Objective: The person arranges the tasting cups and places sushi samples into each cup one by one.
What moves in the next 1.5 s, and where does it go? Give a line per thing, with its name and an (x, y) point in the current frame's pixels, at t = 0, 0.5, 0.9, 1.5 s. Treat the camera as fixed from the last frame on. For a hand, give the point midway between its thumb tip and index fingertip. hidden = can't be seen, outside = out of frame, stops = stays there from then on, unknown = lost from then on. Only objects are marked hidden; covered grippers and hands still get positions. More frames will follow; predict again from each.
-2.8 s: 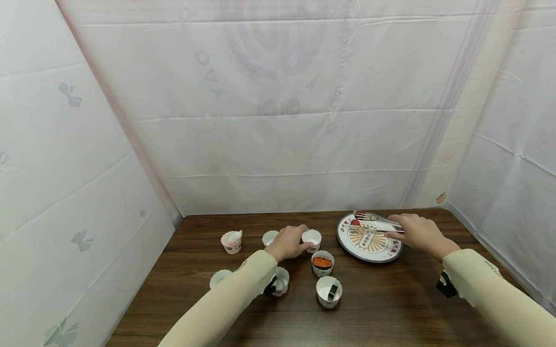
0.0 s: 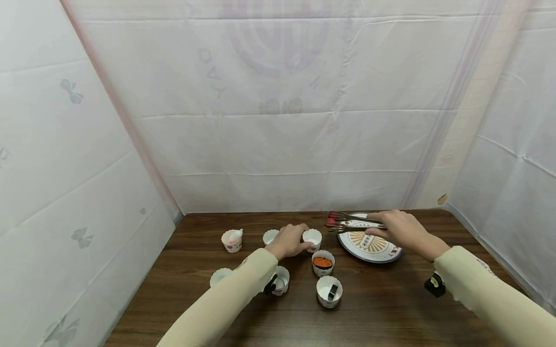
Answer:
metal tongs: (357, 223) (344, 225) (340, 227) (340, 227)
red sushi piece with black seaweed band: (334, 220) (322, 222) stops
right hand: (361, 225) (348, 228) (342, 229) (343, 229)

